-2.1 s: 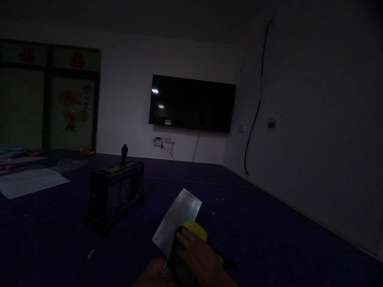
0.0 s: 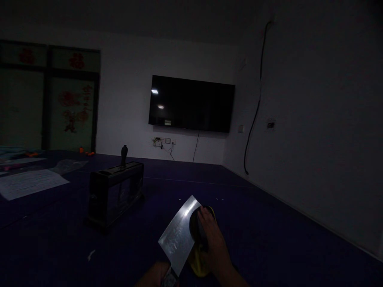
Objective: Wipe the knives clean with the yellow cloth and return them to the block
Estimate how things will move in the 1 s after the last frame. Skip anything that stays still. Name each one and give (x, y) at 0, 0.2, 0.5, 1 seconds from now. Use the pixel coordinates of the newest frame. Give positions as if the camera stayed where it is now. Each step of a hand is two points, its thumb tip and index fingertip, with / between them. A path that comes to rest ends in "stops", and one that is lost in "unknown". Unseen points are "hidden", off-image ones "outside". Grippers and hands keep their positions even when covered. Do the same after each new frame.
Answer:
right hand: (207, 245)/(198, 213) (205, 245)/(194, 219) (201, 246)/(190, 222) (192, 249)/(180, 236)

